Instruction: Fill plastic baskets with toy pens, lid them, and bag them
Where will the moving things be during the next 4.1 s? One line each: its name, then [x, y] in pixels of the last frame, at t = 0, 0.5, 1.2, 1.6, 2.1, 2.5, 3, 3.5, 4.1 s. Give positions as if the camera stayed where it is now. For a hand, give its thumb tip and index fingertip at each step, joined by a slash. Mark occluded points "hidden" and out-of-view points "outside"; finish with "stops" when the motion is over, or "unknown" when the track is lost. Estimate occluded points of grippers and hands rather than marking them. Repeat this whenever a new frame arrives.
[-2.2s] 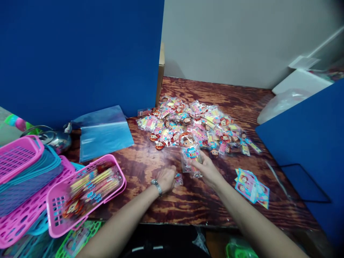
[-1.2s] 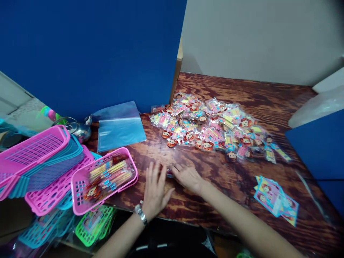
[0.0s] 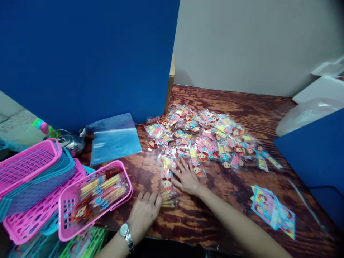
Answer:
bundle of wrapped toy pens: [167, 199] [167, 205] [170, 215] stops
small bunch of wrapped toy pens: [169, 168] [172, 175] [167, 180] [163, 182] [158, 166] [182, 165] [177, 164] [173, 175] [165, 144]
left hand: [154, 203]/[159, 198] [153, 208]/[159, 203] [160, 215]/[162, 214] [161, 216]/[162, 214] [160, 218]/[161, 216] [159, 218]/[160, 216] [159, 216]/[161, 214] stops
right hand: [173, 180]/[169, 167] [189, 160]/[193, 151] [166, 184]/[166, 179] [162, 186]/[159, 179] [157, 173]/[156, 167] [179, 165]/[179, 163] [173, 169]/[174, 160] [170, 180]/[167, 165] [162, 143]/[164, 138]

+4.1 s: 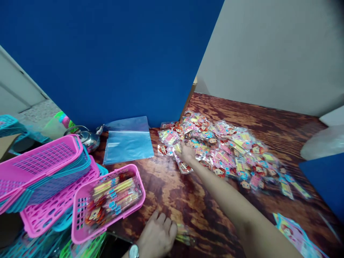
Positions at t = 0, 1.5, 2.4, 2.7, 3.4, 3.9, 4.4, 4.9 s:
bundle of wrapped toy pens: [182, 234] [180, 226] [183, 222] [183, 218] [184, 215] [180, 211] [177, 212] [178, 216]
small bunch of wrapped toy pens: [179, 152] [178, 200] [179, 210] [180, 204] hidden hidden hidden hidden
left hand: [172, 231]/[172, 228] [170, 223]/[170, 220] [176, 225]/[174, 221] [172, 224]/[173, 221] [170, 218]/[180, 201] [168, 215]/[171, 196] [169, 224]/[174, 198] [170, 228]/[173, 201]
right hand: [176, 151]/[179, 146] [180, 206]/[175, 198] [187, 217]/[179, 207] [193, 204]/[186, 192] [197, 201]/[187, 189] [187, 203]/[179, 194] [188, 201]/[180, 189] [200, 192]/[191, 178]

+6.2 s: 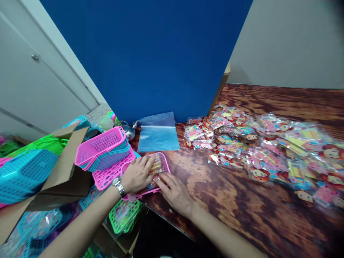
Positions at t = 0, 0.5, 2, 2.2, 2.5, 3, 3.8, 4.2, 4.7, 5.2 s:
bundle of wrapped toy pens: [155, 166] [156, 167] [143, 169] stops
bundle of wrapped cartoon toy pens: hidden hidden [237, 179] [242, 175] [233, 181] [226, 186] [258, 190] [234, 190] [234, 200] [243, 186]
wrapped pink toy pen: hidden hidden [193, 172] [193, 172] [193, 172] [193, 172] [213, 197] [210, 205] hidden hidden
left hand: [155, 172]/[157, 155] [155, 173]/[158, 158] [165, 190]/[169, 168] [202, 217]/[214, 199] [232, 229]/[233, 202] [249, 256]/[240, 219] [209, 200]/[210, 194] [205, 207]/[206, 186] [217, 195]/[221, 193] [242, 228]/[239, 205]
right hand: [162, 187]/[156, 180] [161, 189]/[156, 182] [232, 181]/[231, 168] [238, 172]/[237, 173] [233, 183]/[231, 174] [223, 185]/[225, 181] [256, 195]/[252, 190] [238, 194]/[230, 192] [224, 196]/[226, 185] [232, 184]/[233, 179]

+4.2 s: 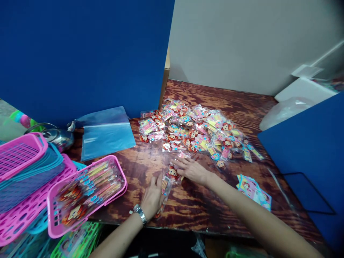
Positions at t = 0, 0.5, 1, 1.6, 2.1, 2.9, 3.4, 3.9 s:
bundle of wrapped cartoon toy pens: [182, 169] [180, 178] [186, 164] [175, 180] [178, 177] [174, 180] [180, 190] [170, 178]
left hand: [162, 192]/[162, 174] [169, 179]/[172, 176] [187, 197]/[185, 179] [157, 169]/[159, 163] [157, 167]/[159, 163] [162, 176]/[162, 170] [160, 165]/[162, 160] [156, 171]/[162, 165]
right hand: [184, 171]/[179, 171] [173, 178]/[175, 167] [179, 165]/[180, 161] [172, 183]/[171, 174] [176, 180]/[176, 176] [174, 181]/[170, 170] [179, 194]/[180, 183] [170, 184]/[171, 173]

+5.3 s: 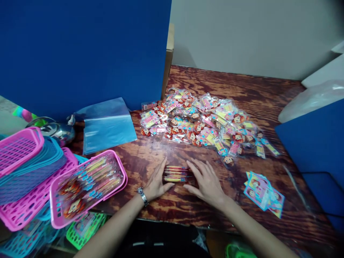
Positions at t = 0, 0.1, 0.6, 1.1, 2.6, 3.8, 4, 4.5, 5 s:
bundle of wrapped cartoon toy pens: [177, 174] [179, 174] [177, 175] [178, 178] [178, 179] stops
left hand: [174, 183]/[166, 157] [174, 184]/[166, 158] [171, 189]/[169, 165] [173, 195]/[169, 166] [171, 195]/[170, 168] [173, 197]/[171, 167] stops
right hand: [186, 181]/[186, 160] [191, 176]/[192, 159] [181, 185]/[176, 179] [182, 187]/[179, 189] [183, 187]/[179, 187] [183, 190]/[178, 189] [184, 190]/[177, 188] [182, 188]/[178, 187] [183, 187]/[179, 186]

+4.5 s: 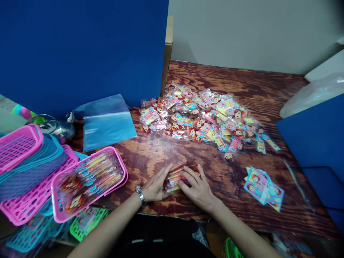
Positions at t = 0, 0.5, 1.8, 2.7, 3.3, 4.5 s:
left hand: [174, 192]/[171, 164] [175, 192]/[171, 163] [167, 181]/[171, 172] [169, 182]/[169, 173] stops
right hand: [183, 184]/[179, 182] [183, 183]/[179, 182] [213, 146]/[219, 140] [174, 167]/[173, 170] [181, 165]/[179, 170] [192, 146]/[189, 137]

